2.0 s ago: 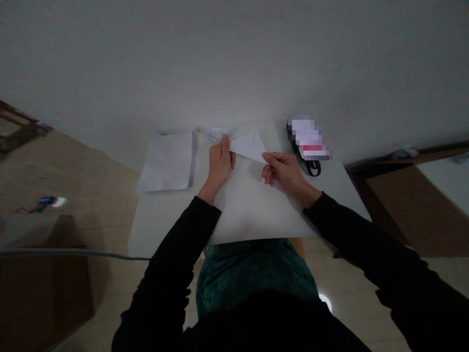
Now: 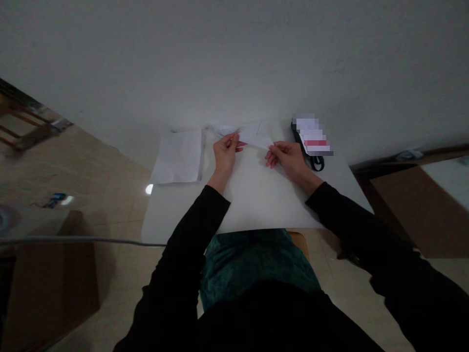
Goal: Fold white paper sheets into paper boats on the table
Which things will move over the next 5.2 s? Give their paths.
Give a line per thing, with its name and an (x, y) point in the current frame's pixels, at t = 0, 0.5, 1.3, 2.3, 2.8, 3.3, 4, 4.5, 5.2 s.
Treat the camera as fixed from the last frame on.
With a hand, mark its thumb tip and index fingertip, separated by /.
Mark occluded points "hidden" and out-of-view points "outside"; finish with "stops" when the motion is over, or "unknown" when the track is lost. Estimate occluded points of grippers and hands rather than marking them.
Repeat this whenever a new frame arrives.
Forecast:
small folded white paper: (256, 136) (255, 135) (254, 141) (256, 147) (267, 154) (269, 160) (265, 157) (263, 149) (262, 136)
left hand: (239, 132)/(240, 134) (235, 130)/(237, 131) (259, 145)/(260, 129) (254, 138)/(259, 132) (271, 152)/(270, 137) (269, 153)/(273, 142) (262, 152)/(267, 142) (256, 144)/(257, 136) (263, 143)/(255, 144)
right hand: (265, 145)/(268, 155) (267, 142)/(273, 154) (262, 152)/(262, 147) (260, 156)/(261, 149) (263, 156)/(263, 146) (265, 152)/(266, 152) (269, 152)/(267, 146) (273, 151)/(267, 144) (270, 149)/(269, 141)

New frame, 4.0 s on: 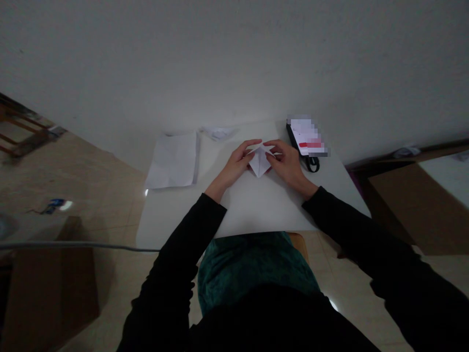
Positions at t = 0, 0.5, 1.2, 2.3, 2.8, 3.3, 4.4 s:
small folded white paper: (260, 159) (258, 151) (255, 138) (257, 164) (261, 167) (262, 168) (260, 150)
left hand: (256, 154)/(261, 144) (250, 146)/(251, 138) (257, 146)/(249, 146) (262, 154)/(256, 146) (266, 158)/(259, 153) (265, 156)/(260, 155) (259, 147)/(261, 153)
right hand: (264, 155)/(262, 148) (267, 153)/(260, 146) (264, 152)/(262, 143) (261, 153)/(263, 153) (262, 152)/(264, 154) (262, 151)/(266, 155) (268, 145)/(272, 164)

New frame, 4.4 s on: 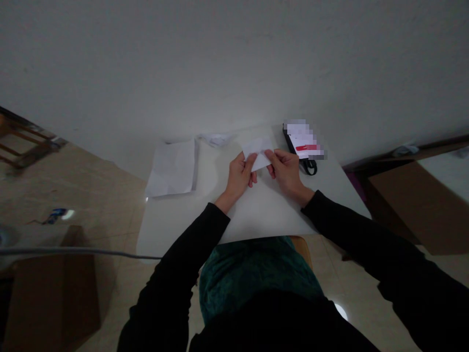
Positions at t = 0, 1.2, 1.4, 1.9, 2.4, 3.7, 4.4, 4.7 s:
small folded white paper: (257, 155) (259, 167) (260, 166) (260, 166) (259, 168) (253, 152) (257, 158) (253, 184)
left hand: (257, 152)/(259, 158) (256, 152)/(253, 149) (255, 151)/(252, 150) (253, 150)/(249, 155) (259, 153)/(258, 164) (263, 158)/(248, 143) (257, 156)/(258, 162) (246, 179)/(252, 184)
right hand: (265, 150)/(270, 169) (259, 159)/(259, 160) (259, 157)/(260, 160) (259, 158)/(260, 159) (259, 156)/(258, 158) (258, 158)/(260, 163) (266, 151)/(265, 161) (258, 176)/(260, 183)

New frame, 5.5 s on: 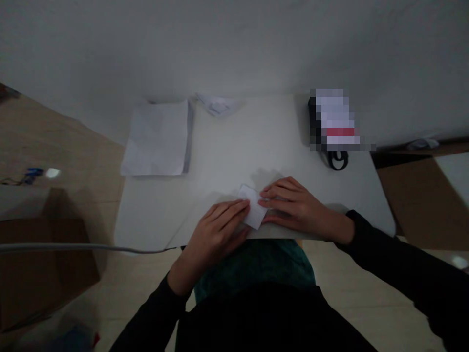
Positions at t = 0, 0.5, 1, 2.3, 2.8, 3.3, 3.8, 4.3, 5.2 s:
small folded white paper: (253, 206) (252, 212) (251, 206) (250, 204) (249, 204) (250, 203) (252, 203) (250, 205) (243, 204)
left hand: (247, 227)/(252, 210) (239, 210)/(241, 199) (237, 200)/(239, 194) (243, 190)/(238, 187) (241, 197)/(240, 184) (242, 196)/(243, 187) (242, 196)/(244, 188) (242, 196)/(244, 187) (219, 208)/(236, 200)
right hand: (264, 223)/(258, 206) (261, 206)/(263, 207) (257, 194)/(264, 198) (253, 187)/(264, 198) (254, 187)/(264, 197) (265, 210)/(259, 197) (271, 204)/(263, 195) (263, 205)/(249, 192) (260, 208)/(243, 195)

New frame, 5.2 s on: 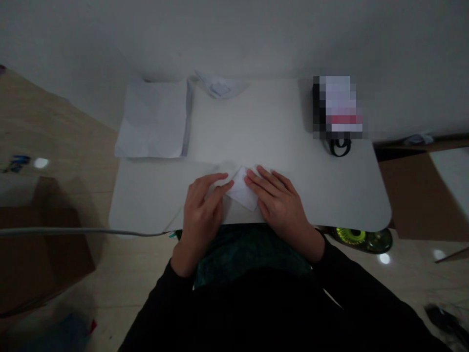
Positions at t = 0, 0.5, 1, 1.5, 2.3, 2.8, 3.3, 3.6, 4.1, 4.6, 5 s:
small folded white paper: (243, 189) (247, 182) (246, 189) (239, 192) (251, 206) (248, 203) (248, 209) (248, 200) (248, 197) stops
left hand: (218, 191)/(236, 183) (243, 206)/(247, 188) (241, 213)/(239, 195) (242, 229)/(239, 218) (243, 204)/(234, 183) (241, 199)/(244, 195) (237, 225)/(243, 212) (237, 214)/(241, 210) (238, 202)/(235, 200) (237, 201)/(240, 192) (238, 206)/(250, 200)
right hand: (259, 193)/(243, 180) (257, 196)/(248, 184) (269, 194)/(255, 183) (240, 219)/(232, 200) (263, 211)/(267, 219) (261, 208)/(251, 203) (260, 224)/(255, 212) (263, 211)/(257, 209) (261, 199)/(265, 204) (260, 197)/(266, 204) (260, 198)/(263, 199)

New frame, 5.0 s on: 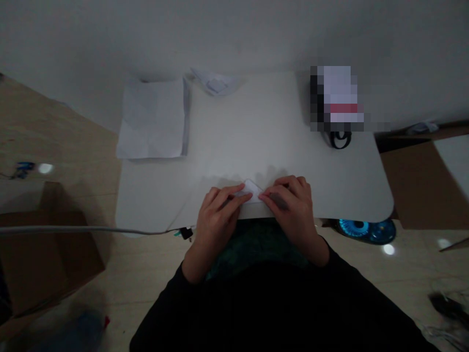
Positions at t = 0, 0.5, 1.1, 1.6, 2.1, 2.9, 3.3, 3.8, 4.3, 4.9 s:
small folded white paper: (252, 192) (250, 192) (252, 194) (254, 197) (254, 196) (257, 195) (258, 196) (252, 193) (251, 193) (250, 204)
left hand: (240, 203)/(251, 195) (242, 210)/(248, 204) (235, 215)/(245, 206) (234, 219)/(249, 208) (246, 220)/(252, 203) (248, 220)/(255, 202) (251, 221)/(256, 203) (250, 216)/(259, 201) (246, 219)/(254, 208) (231, 223)/(235, 216)
right hand: (261, 194)/(264, 195) (261, 212)/(253, 202) (257, 188)/(255, 184) (252, 185)/(250, 186) (250, 188)/(250, 187) (272, 208)/(265, 200) (277, 207)/(271, 201) (265, 211)/(256, 203) (264, 211)/(257, 202) (259, 218)/(260, 205)

